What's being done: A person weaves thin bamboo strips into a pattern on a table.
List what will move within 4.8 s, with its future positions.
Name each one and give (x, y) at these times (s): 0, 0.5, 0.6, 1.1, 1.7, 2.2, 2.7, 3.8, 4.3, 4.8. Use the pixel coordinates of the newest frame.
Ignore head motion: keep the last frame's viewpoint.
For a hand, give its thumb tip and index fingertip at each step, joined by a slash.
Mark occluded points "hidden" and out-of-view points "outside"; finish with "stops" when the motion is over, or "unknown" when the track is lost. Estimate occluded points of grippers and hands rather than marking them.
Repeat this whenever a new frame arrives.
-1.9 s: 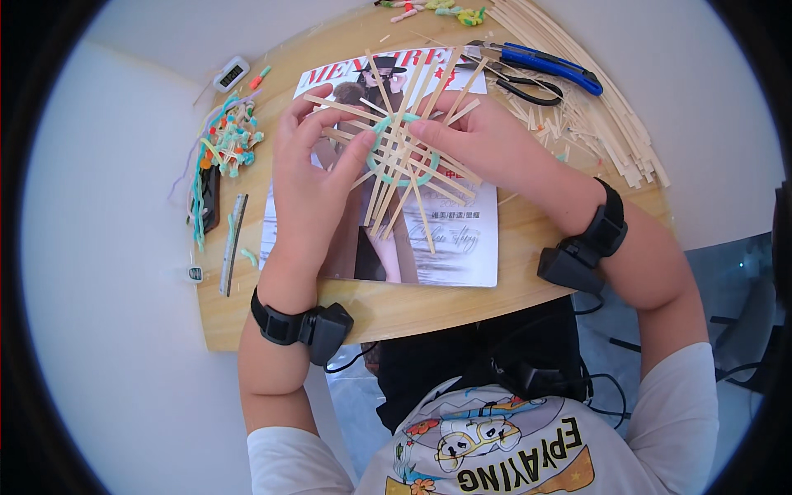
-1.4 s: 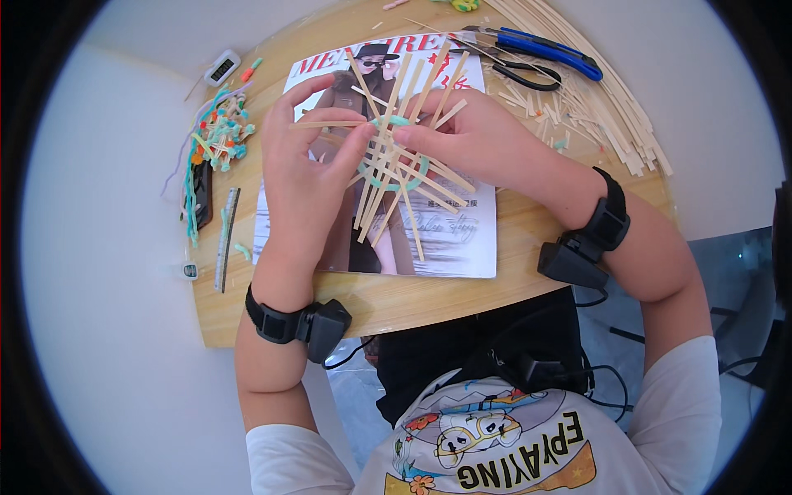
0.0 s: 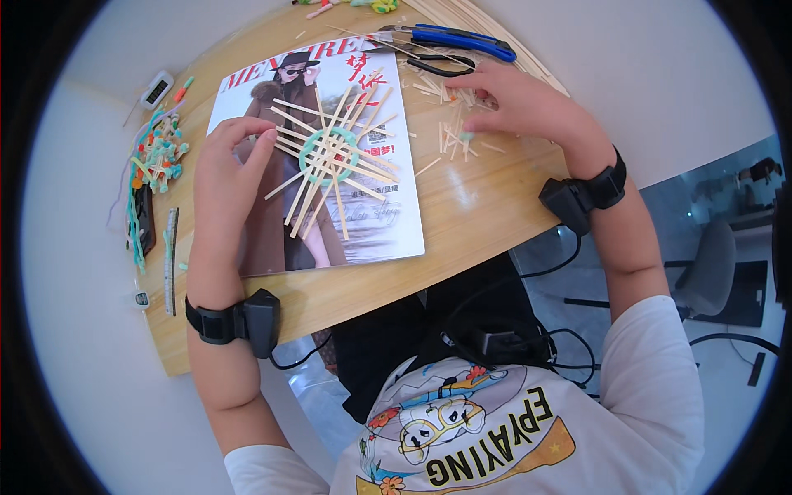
long thin bamboo strip: (389, 45) (389, 45) (389, 45) (389, 45) hidden hidden (296, 115) (374, 209) (401, 131) (377, 157)
left hand: (268, 134)/(264, 129) (268, 136)/(265, 130) (269, 138)/(265, 132) (272, 138)/(269, 133) (282, 134)/(276, 125) (288, 133)/(281, 123) (293, 128)/(296, 115) (336, 189)/(335, 168) (344, 178)/(330, 170) (341, 177)/(327, 171)
right hand: (469, 110)/(459, 88) (486, 85)/(487, 65) (473, 90)/(472, 69) (429, 49)/(433, 37) (400, 42)/(404, 40) (402, 29)/(399, 30) (385, 94)/(390, 89) (392, 192)/(385, 175) (398, 146)/(391, 138) (383, 168)/(390, 162)

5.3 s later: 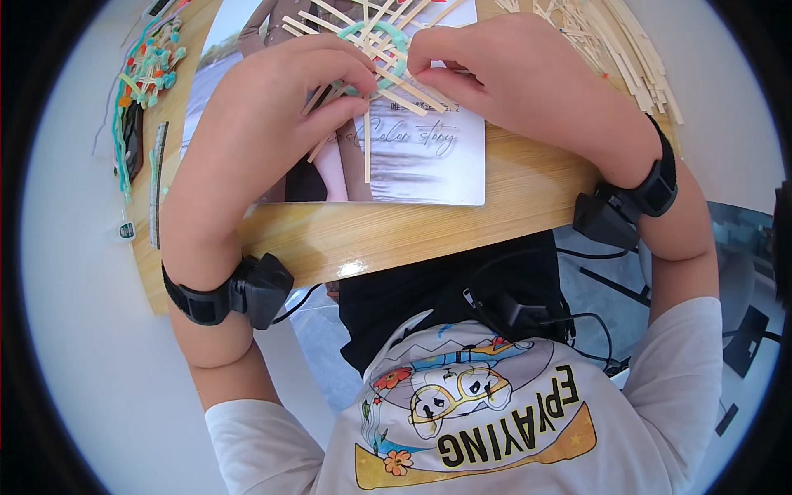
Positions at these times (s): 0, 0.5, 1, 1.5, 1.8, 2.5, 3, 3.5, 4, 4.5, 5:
woven bamboo base with green yarn ring: (372, 56) (371, 56) (371, 56) (368, 57) (369, 55) (367, 55) (372, 51) (368, 49) (363, 48) (362, 47) (362, 41)
long thin bamboo strip: (433, 68) (433, 67) (436, 66) (438, 64) (440, 63) (439, 66) (493, 71) (463, 15) hidden hidden hidden
left hand: (347, 107)/(354, 87) (358, 104)/(365, 75) (381, 100)/(371, 75) (362, 89)/(360, 73) (384, 109)/(373, 78) (377, 88)/(359, 78) (376, 88)/(357, 76) (355, 76)/(339, 74) (354, 69)/(342, 72) (357, 66)/(351, 63) (360, 60)/(354, 48)
right hand: (432, 78)/(430, 71) (424, 81)/(432, 76) (417, 80)/(420, 73) (404, 77)/(407, 69) (405, 78)/(407, 69) (396, 78)/(410, 72) (479, 46)/(466, 64) (490, 55)/(475, 9) (421, 96)/(403, 72) (404, 48)/(402, 34) (404, 29)/(402, 26)

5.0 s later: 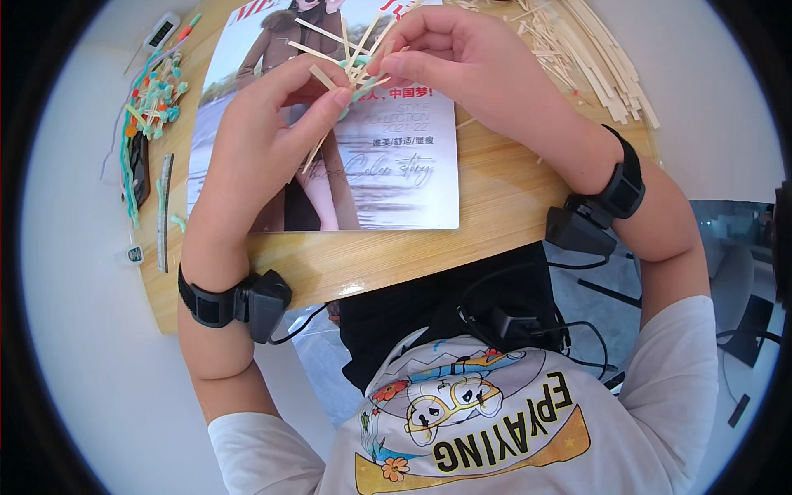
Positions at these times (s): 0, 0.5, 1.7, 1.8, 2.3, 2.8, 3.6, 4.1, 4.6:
long thin bamboo strip: hidden hidden (432, 136) (436, 136) (433, 133) (432, 124) (411, 96) (390, 87) (389, 90)
left hand: (346, 100)/(341, 88) (344, 101)/(341, 86) (344, 127)/(341, 112) (343, 130)/(342, 115) (341, 129)/(340, 116) (343, 133)/(339, 120) (345, 134)/(338, 122) (347, 147)/(345, 119) (326, 146)/(338, 118)
right hand: (383, 69)/(382, 65) (381, 68)/(379, 62) (428, 74)/(401, 90) (439, 102)/(424, 104) (437, 126)/(445, 113) (439, 123)/(445, 112) (401, 107)/(391, 96) (386, 102)/(380, 95) (388, 107)/(381, 102)

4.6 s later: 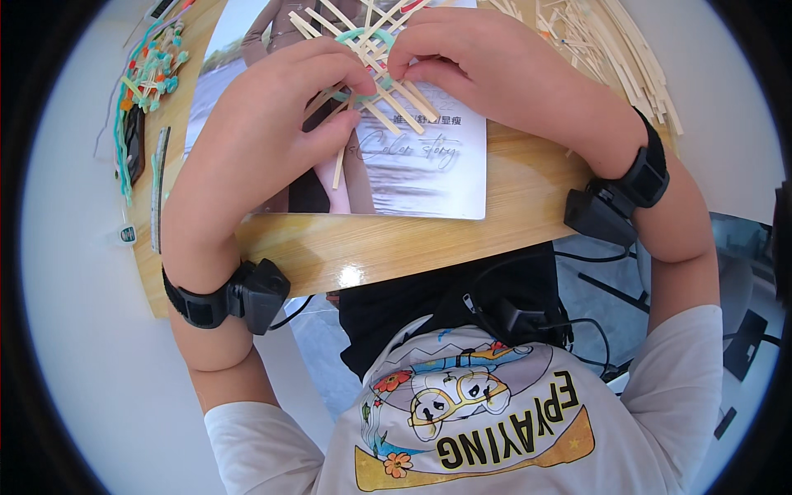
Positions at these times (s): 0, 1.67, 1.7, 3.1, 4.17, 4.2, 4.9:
long thin bamboo strip: (413, 63) (431, 64) (431, 64) (436, 57) (430, 73) stops
left hand: (338, 119)/(354, 89) (417, 115)/(375, 80) (416, 111)/(373, 80) (388, 86)/(358, 77) (371, 125)/(360, 74) (370, 126)/(360, 74) (371, 125)/(362, 68)
right hand: (411, 81)/(403, 75) (403, 82)/(397, 71) (403, 82)/(398, 71) (400, 78)/(394, 68) (400, 100)/(392, 79) (401, 100)/(392, 78) unknown

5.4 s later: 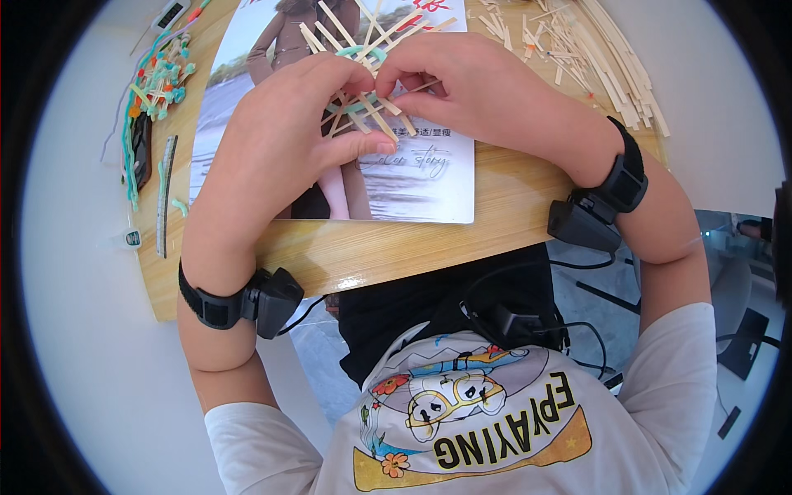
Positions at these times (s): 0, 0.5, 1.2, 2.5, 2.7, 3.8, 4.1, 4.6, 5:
long thin bamboo strip: (423, 85) (423, 85) (423, 81) (415, 70) (416, 70) (420, 69) (421, 71) (421, 78) (420, 80)
left hand: (377, 148)/(362, 85) (379, 146)/(362, 86) (376, 139)/(357, 96) (335, 114)/(327, 100) (335, 112)/(327, 98) (365, 107)/(347, 92) (359, 112)/(347, 97) (356, 109)/(345, 95) (361, 111)/(346, 102)
right hand: (395, 109)/(391, 93) (395, 109)/(391, 94) (396, 102)/(391, 90) (391, 83)/(388, 77) (387, 86)/(382, 78) (397, 85)/(396, 79) (399, 86)/(399, 80) (394, 85)/(398, 76) (394, 83)/(398, 74)

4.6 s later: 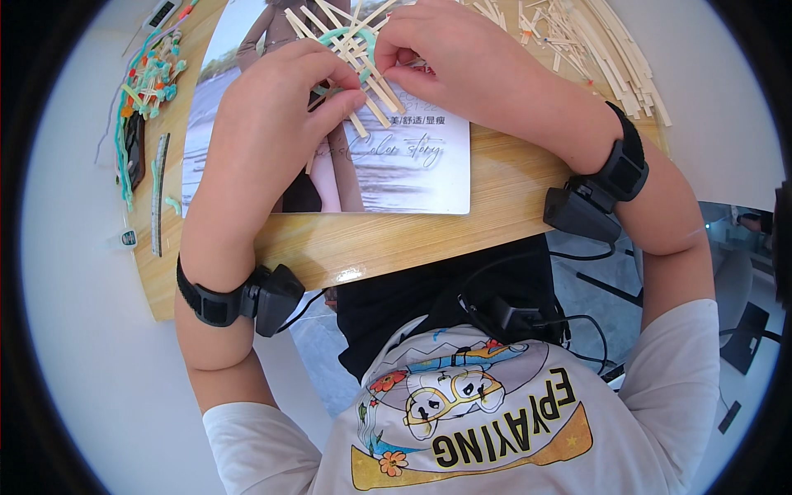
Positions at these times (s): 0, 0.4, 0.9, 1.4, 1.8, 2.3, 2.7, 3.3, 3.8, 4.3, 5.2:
woven bamboo base with green yarn ring: (346, 59) (345, 60) (342, 61) (339, 63) (342, 62) (336, 58) (334, 58) (333, 57) (331, 61) stops
long thin bamboo strip: (415, 67) (413, 68) (411, 74) (409, 73) (416, 72) (421, 48) (422, 46) (444, 41) (441, 6) outside (370, 35)
left hand: (347, 99)/(335, 86) (352, 102)/(337, 93) (346, 101)/(332, 95) (315, 80)/(320, 67) (318, 95)/(326, 80) (315, 88)/(311, 83) (317, 89)/(312, 82) (318, 90)/(313, 83) (318, 91)/(312, 84) (250, 18)/(233, 0) (320, 53)/(310, 51)
right hand: (385, 74)/(390, 65) (386, 72)/(390, 62) (385, 82)/(393, 73) (383, 81)/(382, 74) (391, 76)/(394, 67) outside (451, 51)/(461, 38) (458, 39)/(474, 34) (467, 14)/(463, 8) outside outside

